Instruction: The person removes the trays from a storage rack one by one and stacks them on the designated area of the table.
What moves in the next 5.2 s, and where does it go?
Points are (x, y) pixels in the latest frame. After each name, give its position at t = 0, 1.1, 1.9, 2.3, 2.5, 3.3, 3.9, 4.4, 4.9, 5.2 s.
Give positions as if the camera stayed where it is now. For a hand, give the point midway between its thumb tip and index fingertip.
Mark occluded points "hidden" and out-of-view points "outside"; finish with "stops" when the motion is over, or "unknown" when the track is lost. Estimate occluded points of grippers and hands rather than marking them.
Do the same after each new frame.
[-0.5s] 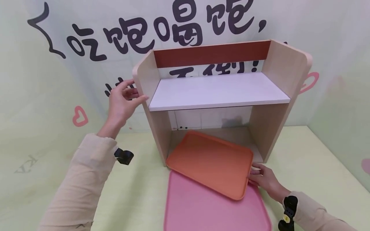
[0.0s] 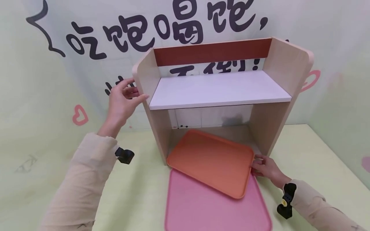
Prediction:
orange plastic tray: (212, 162) (212, 163) (213, 163) (213, 163) (213, 163) (214, 163) (216, 165) (217, 168) (219, 183) (219, 188)
right hand: (245, 160) (244, 160) (245, 159) (247, 159) (247, 157) (249, 158) (251, 159) (254, 159) (254, 166) (252, 168)

